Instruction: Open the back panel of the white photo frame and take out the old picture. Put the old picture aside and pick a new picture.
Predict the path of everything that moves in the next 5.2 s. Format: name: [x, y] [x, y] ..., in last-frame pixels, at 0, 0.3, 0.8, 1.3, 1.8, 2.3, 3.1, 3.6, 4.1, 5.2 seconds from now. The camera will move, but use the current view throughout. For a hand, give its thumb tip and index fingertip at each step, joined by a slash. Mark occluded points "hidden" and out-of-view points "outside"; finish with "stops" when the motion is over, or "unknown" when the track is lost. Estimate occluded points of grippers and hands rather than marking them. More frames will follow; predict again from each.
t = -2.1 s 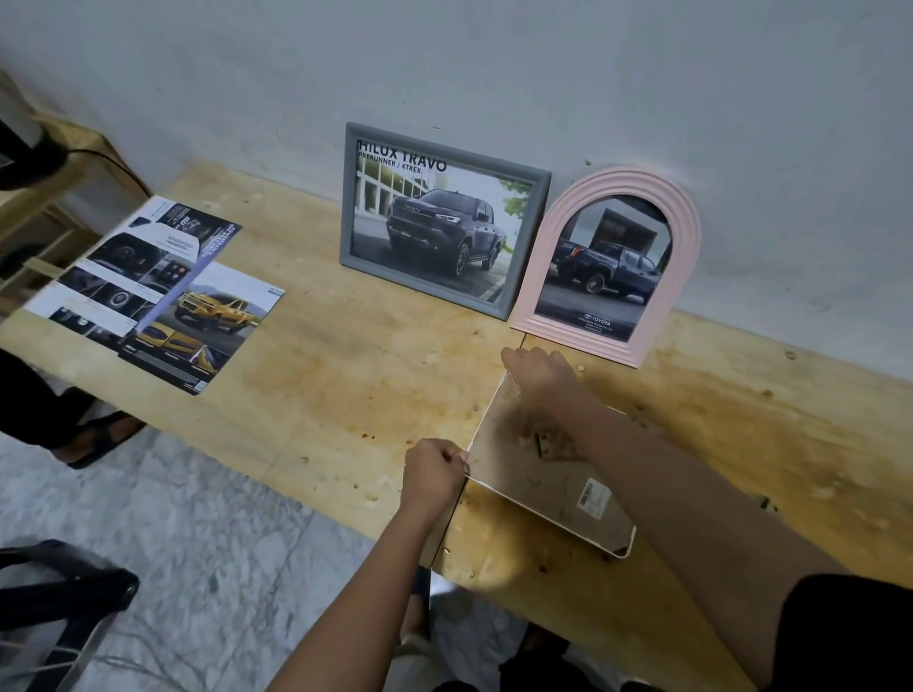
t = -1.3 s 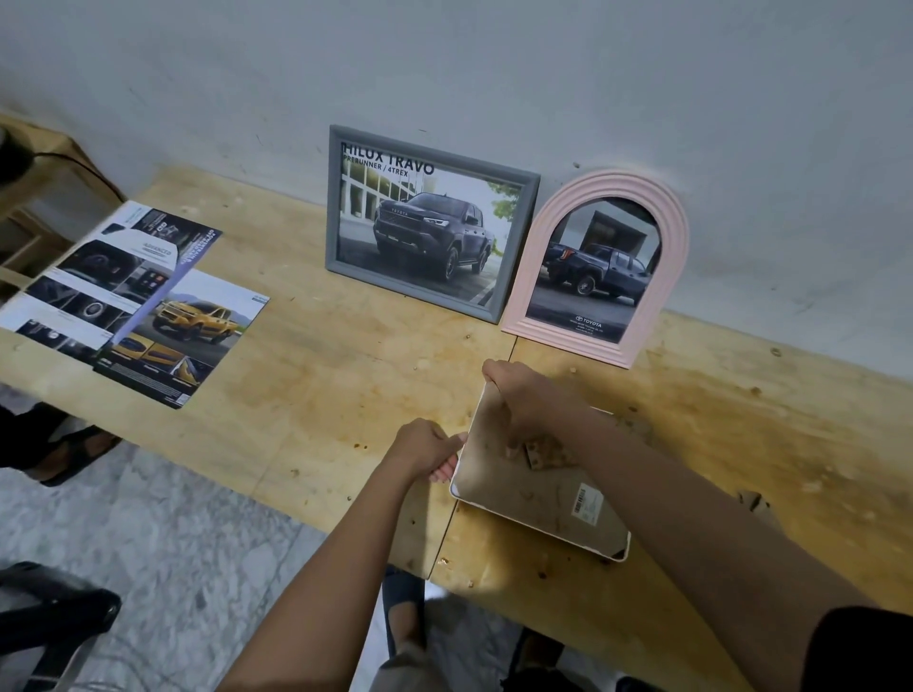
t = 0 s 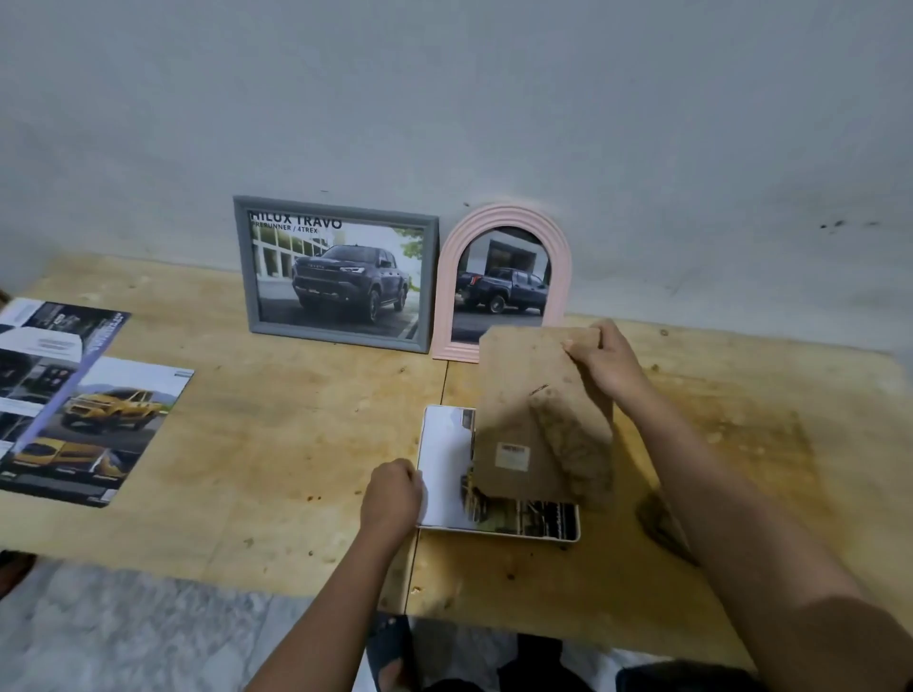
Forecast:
white photo frame: [499, 475] [499, 475] [499, 475] [499, 475] [499, 475] [408, 470] stops
brown back panel with stand: [544, 415] [590, 411] [604, 437] [590, 448] [600, 446] stops
picture of two yellow trucks on grass: [478, 482] [478, 482] [478, 482] [478, 482] [478, 482] [396, 469] [397, 470] [403, 434] [376, 368] outside
left hand: [410, 466]/[411, 488] [403, 466]/[404, 483] [321, 464]/[322, 482] [328, 469]/[330, 467] [375, 476]/[354, 388] [378, 475]/[363, 395] [376, 476]/[363, 405] [376, 404]/[340, 353] [311, 378]/[322, 358] outside
right hand: [568, 338]/[579, 338] [660, 433]/[654, 434] [641, 509]/[628, 490] [552, 501]/[575, 474] [440, 487]/[474, 407] [442, 487]/[466, 420] [462, 431]/[459, 424] [457, 380]/[458, 376] [474, 325]/[474, 316] [6, 426]/[1, 424]

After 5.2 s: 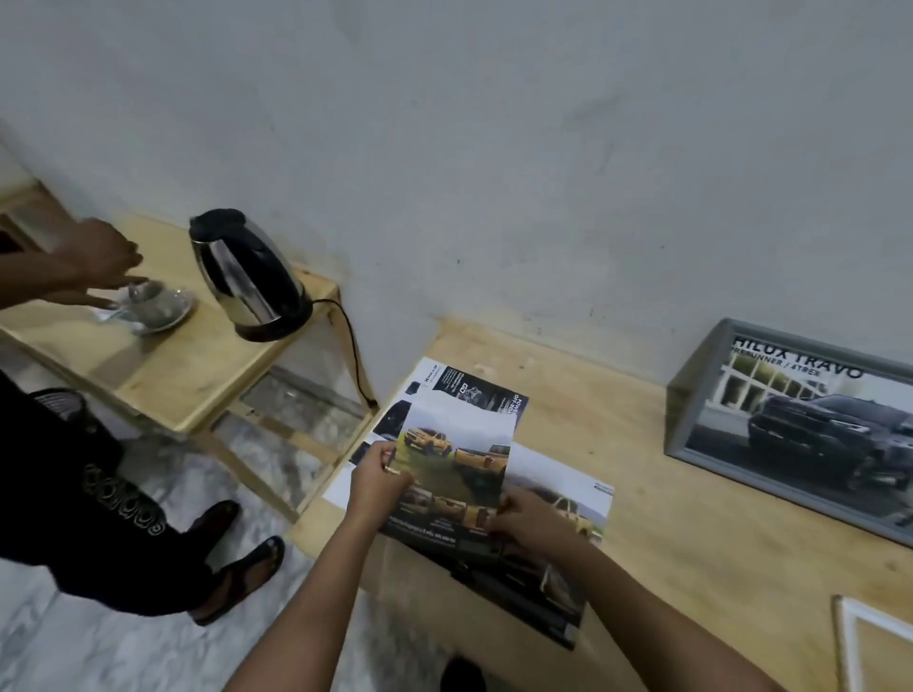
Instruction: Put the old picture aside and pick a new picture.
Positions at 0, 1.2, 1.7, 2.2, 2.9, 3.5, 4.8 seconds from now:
picture of two yellow trucks on grass: [445, 474] [424, 462] [423, 451] stops
picture of one yellow pickup truck: [539, 542] [530, 537] [513, 549] [706, 506] outside outside outside
left hand: [409, 478]/[405, 458] [457, 484]/[439, 444] [454, 482]/[440, 443] [648, 449]/[664, 470] outside outside outside
right hand: [485, 522]/[492, 524] [557, 505]/[609, 506] [574, 532]/[586, 527] [744, 491]/[744, 479] outside outside outside

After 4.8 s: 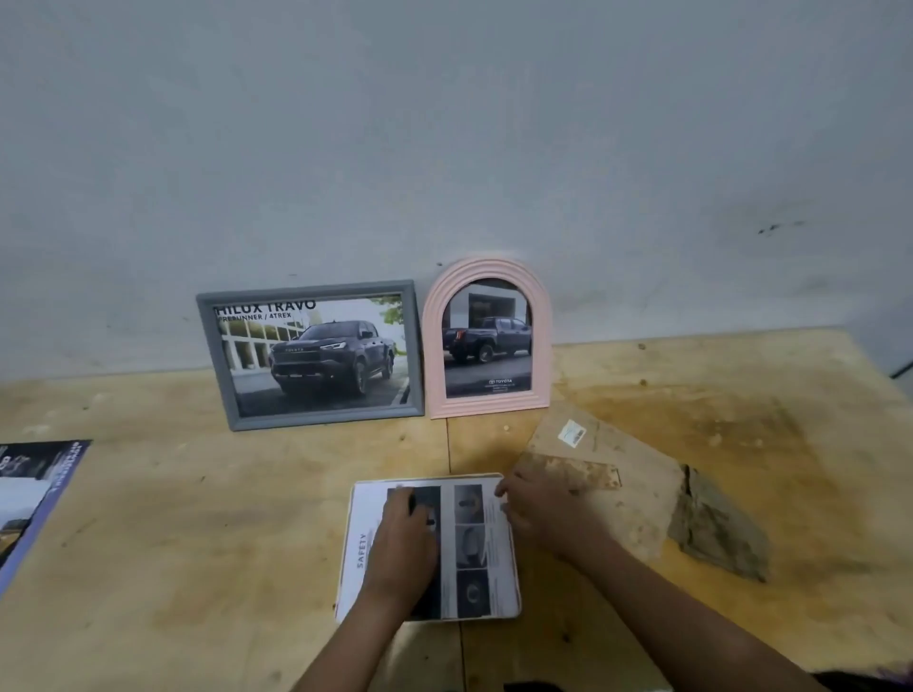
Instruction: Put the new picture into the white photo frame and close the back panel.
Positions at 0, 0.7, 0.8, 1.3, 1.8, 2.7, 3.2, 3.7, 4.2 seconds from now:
brown back panel with stand: [602, 478] [604, 477] [604, 479] [645, 446] [681, 451] [420, 509] [436, 548] [443, 551] [445, 552]
left hand: [438, 516]/[437, 500] [591, 487]/[551, 441] [593, 490]/[550, 441] [650, 454]/[609, 381] [706, 391]/[679, 382] [367, 546]/[342, 524] [362, 598]/[357, 587] [366, 587]/[369, 587] [372, 596]/[372, 590]
right hand: [500, 501]/[495, 489] [644, 488]/[664, 439] [646, 494]/[668, 440] [672, 424]/[684, 403] [694, 392]/[709, 377] [485, 488]/[484, 482] [501, 547]/[522, 516] [511, 571]/[530, 533] [467, 591]/[523, 537]

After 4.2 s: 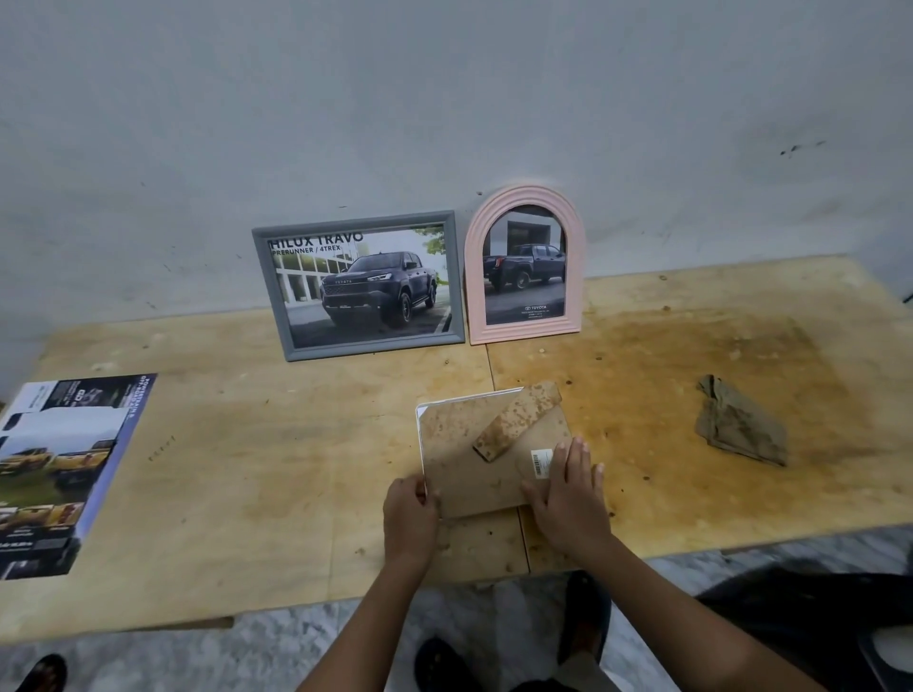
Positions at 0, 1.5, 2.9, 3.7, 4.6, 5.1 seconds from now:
brown back panel with stand: [495, 452] [497, 449] [547, 447] [543, 444] [545, 435] [542, 436]
left hand: [432, 491]/[431, 488] [448, 483]/[428, 486] [489, 484]/[479, 475] [503, 464]/[489, 425] [520, 449]/[482, 428] [532, 451]/[487, 422]
right hand: [523, 473]/[563, 439] [558, 462]/[573, 464] [613, 464]/[621, 462] [608, 454]/[620, 429] [543, 455]/[581, 407] [558, 522]/[583, 485]

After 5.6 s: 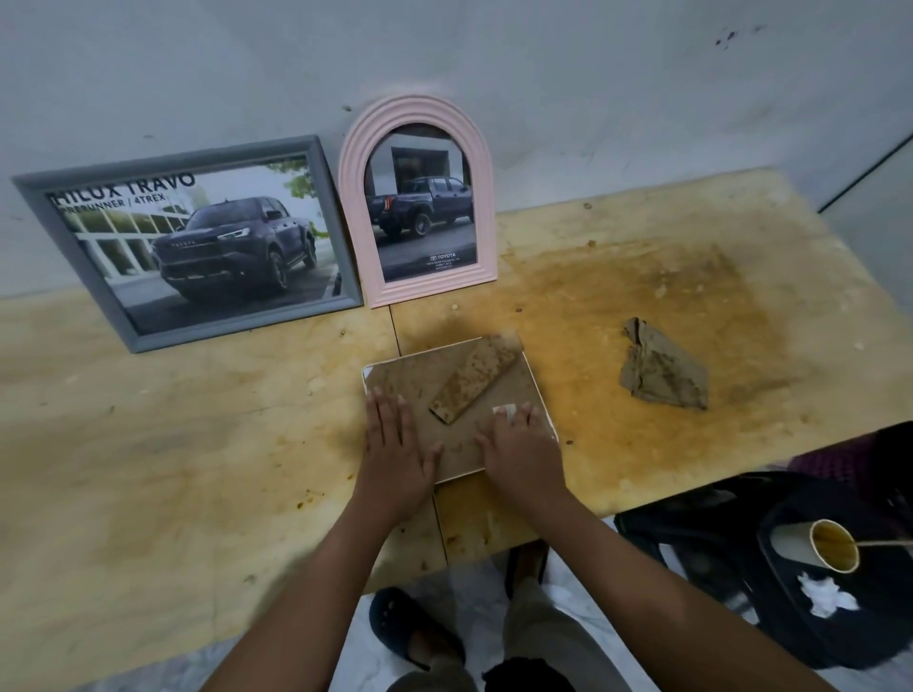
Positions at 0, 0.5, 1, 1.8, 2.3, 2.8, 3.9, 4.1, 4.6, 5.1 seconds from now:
white photo frame: [458, 414] [458, 414] [458, 414] [458, 414] [458, 414] [458, 414] [470, 390] [482, 325] [521, 333] [516, 372]
brown back panel with stand: [458, 414] [456, 415] [454, 413] [459, 409] [460, 414] [460, 414] [475, 387] [489, 334] hidden hidden
picture of one yellow pickup truck: hidden hidden hidden hidden hidden hidden hidden hidden [529, 331] [522, 369]
left hand: [444, 439]/[396, 394] [445, 440]/[420, 370] [442, 440]/[427, 371] [443, 440]/[423, 373] [443, 441]/[425, 373] [420, 408]/[408, 363] [366, 345]/[382, 348] [356, 277]/[394, 289] [421, 283]/[446, 279] [453, 346]/[464, 361]
right hand: [484, 427]/[504, 398] [476, 436]/[485, 355] [456, 449]/[479, 355] [475, 438]/[490, 380] [471, 446]/[486, 384] [505, 448]/[520, 389] [572, 399]/[566, 375] [607, 346]/[581, 341] [608, 364]/[591, 385] [588, 380]/[588, 408]

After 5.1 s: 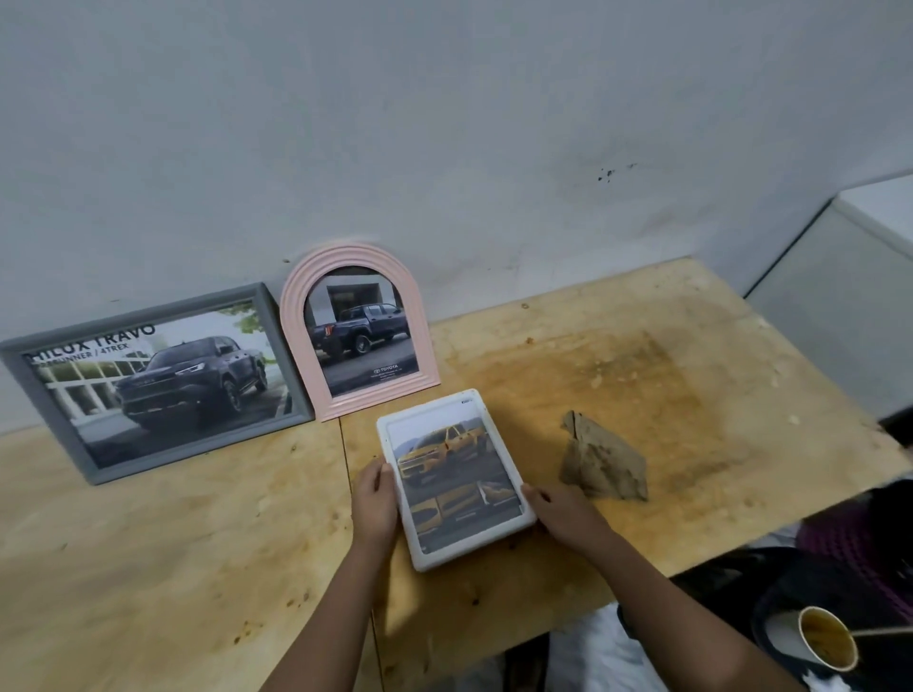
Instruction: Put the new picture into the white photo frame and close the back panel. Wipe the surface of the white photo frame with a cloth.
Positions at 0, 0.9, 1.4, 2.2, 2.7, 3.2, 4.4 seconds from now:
brown cloth: [603, 459] [597, 458] [544, 434] [432, 397] [389, 476] [387, 421] [486, 414]
left hand: [390, 460]/[405, 471] [412, 489]/[399, 472] [417, 491]/[403, 474] [409, 523]/[386, 494] [405, 535]/[387, 506] [405, 539]/[381, 505] [411, 484]/[388, 458]
right hand: [524, 482]/[527, 510] [614, 445]/[625, 461] [538, 420]/[542, 417] [434, 416]/[427, 396] [397, 505]/[391, 486] [400, 435]/[395, 410] [510, 427]/[492, 408]

